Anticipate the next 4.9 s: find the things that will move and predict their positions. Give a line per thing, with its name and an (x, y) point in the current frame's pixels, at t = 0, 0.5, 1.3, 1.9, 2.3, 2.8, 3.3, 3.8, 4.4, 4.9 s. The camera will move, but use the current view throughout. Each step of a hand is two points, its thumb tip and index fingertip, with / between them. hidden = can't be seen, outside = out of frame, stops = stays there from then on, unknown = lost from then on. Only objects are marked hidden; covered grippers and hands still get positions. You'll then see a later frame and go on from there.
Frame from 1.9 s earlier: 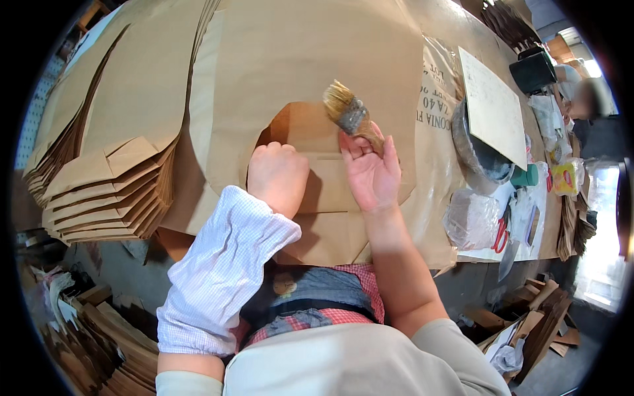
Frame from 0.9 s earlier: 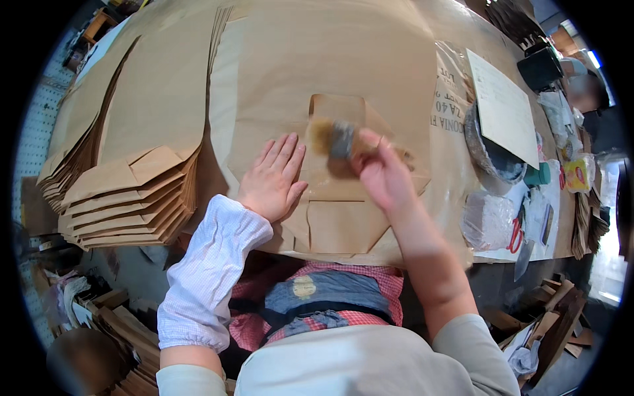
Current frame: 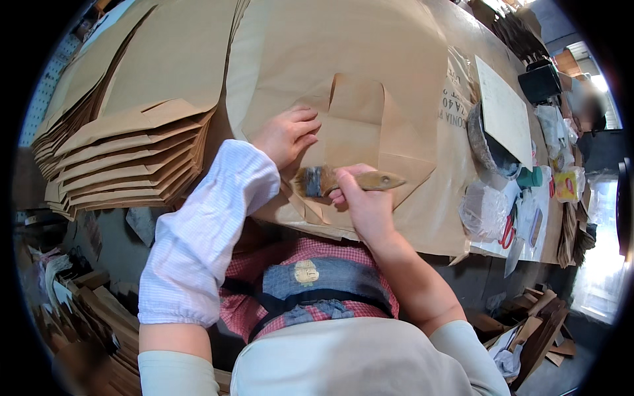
wooden-handled glue brush: (342, 181) (413, 227) (406, 109) (344, 92) (502, 182) (496, 188) stops
brown kraft paper bag: (349, 81) (349, 81) (349, 81) (349, 81) (349, 81) (349, 63) (355, 70) (354, 75) (346, 72) (352, 67)
left hand: (310, 139)/(316, 121) (304, 138)/(313, 123) (301, 152)/(319, 133) (304, 154)/(304, 137) (300, 153)/(301, 138) (279, 130)/(283, 115) (284, 185)/(307, 162) (285, 206)/(296, 190) (316, 141)/(290, 149) (322, 192)/(322, 140)
right hand: (344, 178)/(343, 181) (404, 234)/(403, 228) (398, 105)/(396, 108) (340, 87)/(343, 88) (492, 197)/(494, 179) (398, 146)/(400, 141) (402, 193)/(383, 166) (393, 208)/(393, 199) (373, 155)/(392, 163) (336, 194)/(354, 149)

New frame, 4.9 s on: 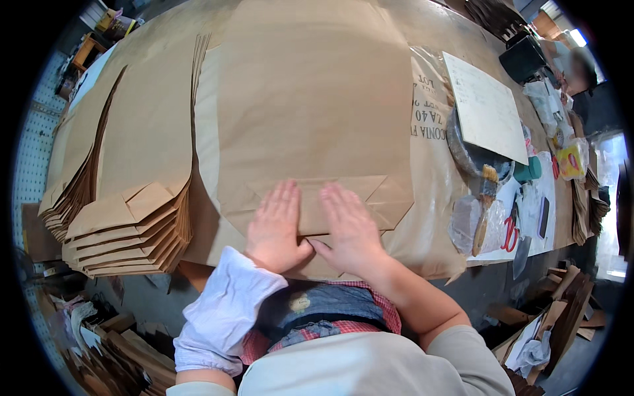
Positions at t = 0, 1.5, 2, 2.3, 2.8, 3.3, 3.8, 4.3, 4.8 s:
brown kraft paper bag: (315, 104) (152, 117) stops
brown kraft paper bag: hidden (305, 95) (317, 109) (316, 109) (316, 113) (317, 111) stops
left hand: (305, 238)/(296, 188) (244, 182)/(245, 168) (257, 197)/(257, 193) (264, 217)/(262, 203) (287, 250)/(261, 193) (288, 194)/(278, 176) (297, 171)/(297, 163) (306, 160)/(297, 157) (277, 221)/(278, 204)
right hand: (319, 238)/(328, 193) (374, 181)/(377, 161) (384, 194)/(382, 187) (380, 210)/(372, 195) (359, 231)/(369, 187) (371, 200)/(371, 186) (291, 224)/(300, 225) (345, 255)/(340, 228) (382, 222)/(373, 203)

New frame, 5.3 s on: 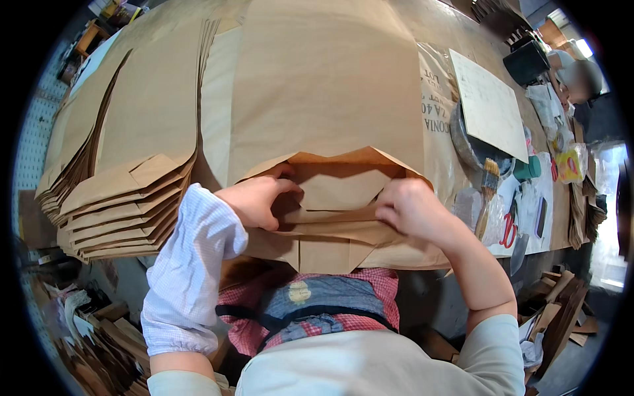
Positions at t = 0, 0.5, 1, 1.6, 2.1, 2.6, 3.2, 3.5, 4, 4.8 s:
wooden-handled glue brush: (486, 196) (486, 196) (514, 165) (525, 164) (328, 187) (414, 206) (402, 181) (374, 197) (403, 209) (361, 140)
brown kraft paper bag: (327, 95) (331, 86) (339, 88) (339, 85) (326, 99) (324, 100) (323, 98) (327, 101) stops
left hand: (276, 217)/(292, 199) (291, 229)/(288, 189) (278, 239)/(280, 192) (294, 251)/(290, 165) (307, 241)/(299, 159) (296, 238)/(290, 185) (288, 217)/(284, 202) (290, 191)/(283, 188) (288, 181)/(286, 179) (276, 182)/(264, 151)
right hand: (382, 213)/(382, 204) (475, 223)/(473, 206) (510, 157)/(508, 157) (537, 163)/(529, 161) (314, 184)/(313, 191) (411, 200)/(410, 203) (400, 186)/(395, 177) (360, 195)/(359, 196) (400, 199)/(399, 199) (391, 148)/(373, 136)

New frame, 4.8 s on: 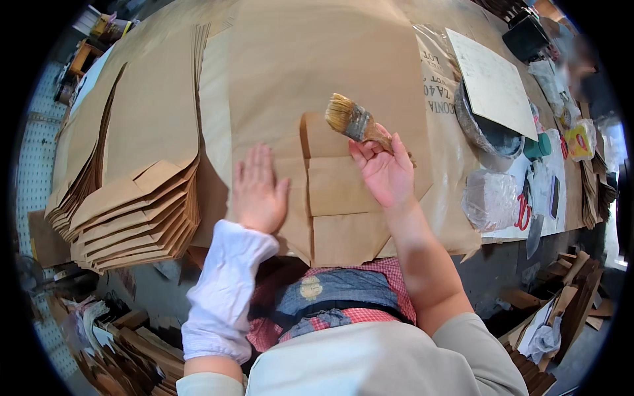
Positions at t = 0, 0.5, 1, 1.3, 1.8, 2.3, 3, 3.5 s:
wooden-handled glue brush: (367, 129) (352, 125) (386, 251) (360, 258) (380, 248) (352, 277) (389, 112) (325, 113)
left hand: (283, 178)/(269, 147) (304, 186)/(299, 149) (304, 182)/(304, 143) (304, 176)/(305, 146) (303, 167)/(305, 149) (299, 166)/(302, 148) (297, 191)/(303, 167) (300, 190)/(293, 173)
right hand: (398, 135)/(378, 124) (376, 126)/(357, 120) (394, 265)/(383, 249) (356, 255)/(355, 250) (375, 243)/(373, 243) (359, 284)/(352, 275) (380, 113)/(380, 112) (316, 110)/(322, 113)

